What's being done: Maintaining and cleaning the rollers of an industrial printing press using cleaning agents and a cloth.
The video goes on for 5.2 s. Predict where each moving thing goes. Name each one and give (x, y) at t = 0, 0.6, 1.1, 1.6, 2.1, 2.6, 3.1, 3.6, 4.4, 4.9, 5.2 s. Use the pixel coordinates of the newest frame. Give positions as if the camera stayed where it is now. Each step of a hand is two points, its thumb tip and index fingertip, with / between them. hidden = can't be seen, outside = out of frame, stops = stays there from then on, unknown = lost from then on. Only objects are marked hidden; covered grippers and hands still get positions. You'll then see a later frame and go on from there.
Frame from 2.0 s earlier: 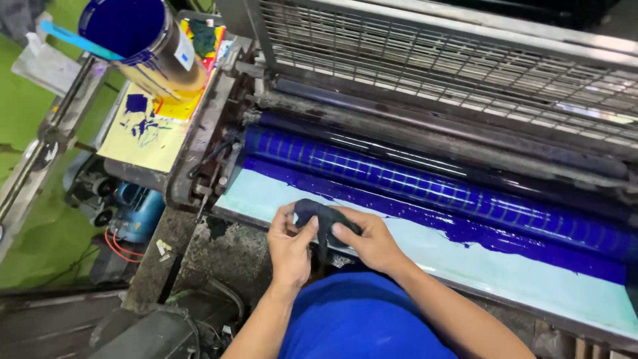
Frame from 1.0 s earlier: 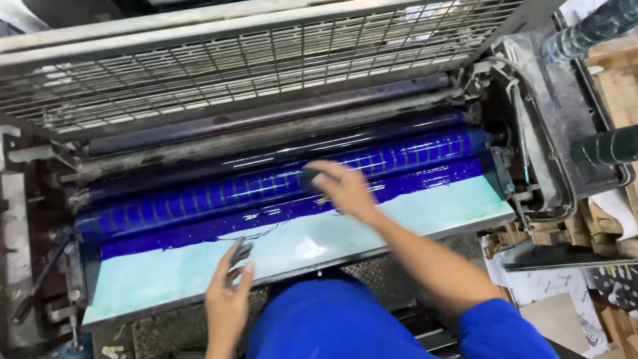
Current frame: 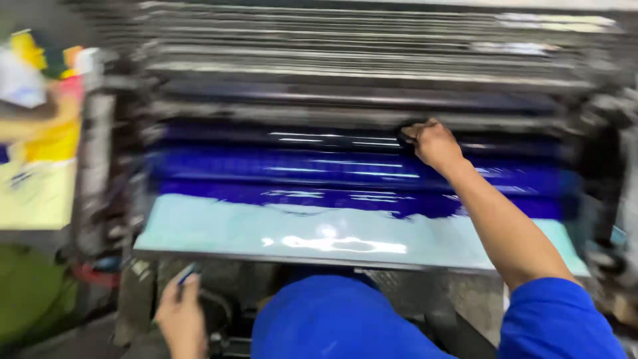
dark cleaning cloth: (410, 135) (176, 121) (517, 144) (515, 142) (387, 143) (178, 122) (479, 148) (537, 152) (200, 116) (543, 149) (480, 148)
left hand: (191, 278)/(188, 273) (151, 277)/(152, 271) (228, 168)/(222, 151) (244, 146)/(237, 140) (220, 150)/(214, 132) (106, 238)/(110, 219) (219, 158)/(219, 145) (235, 142)/(232, 132) (141, 183)/(142, 164) (214, 142)/(209, 138) (214, 139)/(208, 141)
right hand: (420, 143)/(403, 130) (190, 132)/(179, 127) (516, 154)/(521, 147) (521, 150)/(522, 137) (385, 146)/(381, 134) (186, 129)/(191, 130) (488, 156)/(471, 141) (539, 162)/(539, 144) (206, 133)/(206, 133) (534, 155)/(530, 147) (481, 153)/(477, 141)

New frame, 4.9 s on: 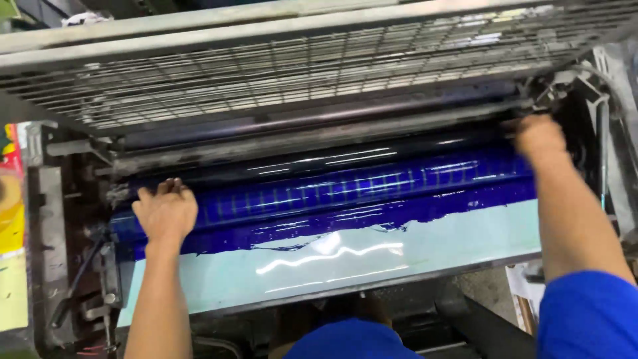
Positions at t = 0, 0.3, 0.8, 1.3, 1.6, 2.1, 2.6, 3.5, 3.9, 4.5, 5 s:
dark cleaning cloth: (512, 128) (453, 138) (148, 185) (408, 144) (485, 127) (191, 175) (383, 146) (164, 176) (326, 145) (568, 126) (346, 305)
left hand: (180, 189)/(176, 185) (181, 186)/(176, 188) (117, 201)/(105, 183) (152, 201)/(154, 186) (165, 196)/(165, 182) (132, 186)/(114, 164) (128, 215)/(126, 197) (136, 207)/(114, 178) (138, 277)/(129, 255) (209, 288)/(201, 269) (316, 290)/(322, 277)
right hand: (505, 135)/(499, 128) (455, 143)/(448, 132) (181, 185)/(184, 186) (418, 147)/(403, 138) (479, 131)/(481, 120) (212, 182)/(211, 180) (395, 148)/(382, 143) (178, 193)/(181, 191) (332, 152)/(322, 148) (540, 138)/(533, 118) (349, 320)/(350, 301)

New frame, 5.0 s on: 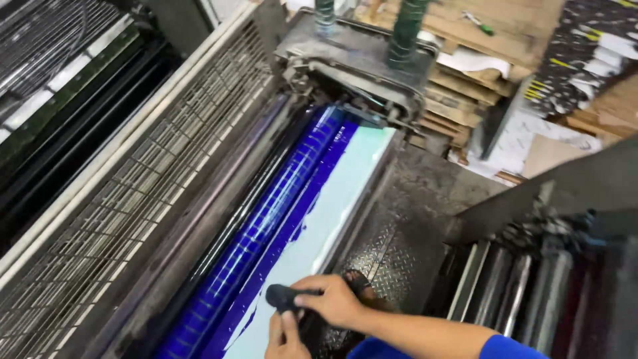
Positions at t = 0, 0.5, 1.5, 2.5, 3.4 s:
dark cleaning cloth: (283, 298) outside outside hidden hidden
hinged metal mesh guard: hidden hidden (312, 335) (347, 268) (384, 280)
left hand: (289, 316)/(288, 303) outside outside (311, 336)/(299, 338) outside
right hand: (297, 306)/(292, 295) outside outside/(348, 346) (430, 300)/(425, 291) (448, 261)/(450, 250)

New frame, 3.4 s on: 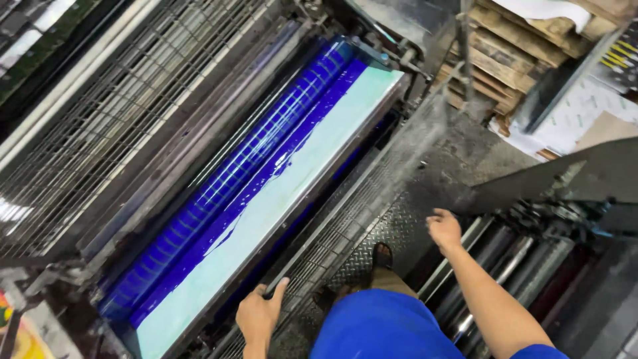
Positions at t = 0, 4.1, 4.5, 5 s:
plastic bottle with blue cap: hidden (506, 136) (394, 236) (347, 222)
hinged metal mesh guard: (354, 221) (213, 285) stops
left hand: (284, 281)/(262, 290) (316, 337)/(327, 315) (264, 348)/(257, 325) outside
right hand: (429, 219)/(435, 210) (473, 142)/(521, 141) (379, 232)/(399, 224) (331, 213)/(355, 203)

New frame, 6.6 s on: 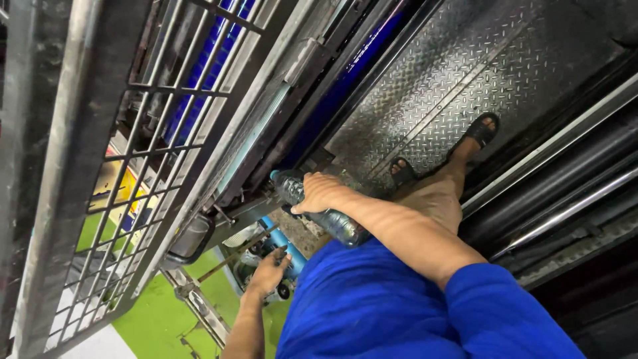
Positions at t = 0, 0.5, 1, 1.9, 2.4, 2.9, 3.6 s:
plastic bottle with blue cap: (319, 207) (326, 202) (372, 141) (413, 100) (356, 176) (332, 212) (356, 182)
left hand: (290, 256)/(284, 247) (292, 251)/(284, 243) (295, 244)/(288, 235) (302, 239)/(295, 227) (299, 242)/(287, 236) (296, 250)/(288, 240) (299, 247)/(291, 237)
right hand: (294, 212)/(313, 181) (301, 205)/(319, 177) (343, 130)/(360, 119) (389, 80)/(406, 77) (330, 170)/(348, 153) (308, 217)/(327, 185) (357, 202)/(356, 168)

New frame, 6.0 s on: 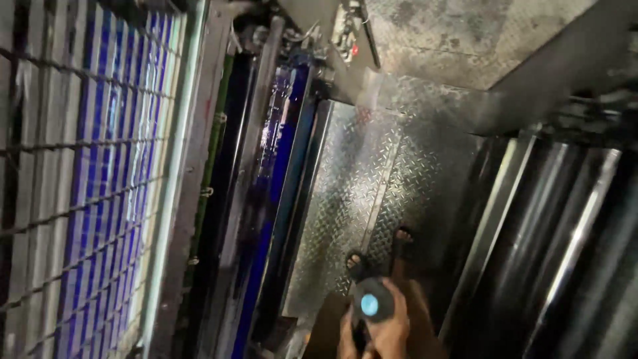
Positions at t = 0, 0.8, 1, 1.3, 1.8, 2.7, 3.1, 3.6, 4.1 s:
plastic bottle with blue cap: (373, 307) (376, 174) (377, 180) (366, 195) (353, 228) (351, 232) (351, 232) (351, 229) (354, 226)
right hand: (364, 304)/(385, 280) (405, 165)/(416, 138) (426, 141)/(446, 123) (406, 137)/(418, 126) (262, 258)/(248, 240) (257, 251)/(248, 241) stops

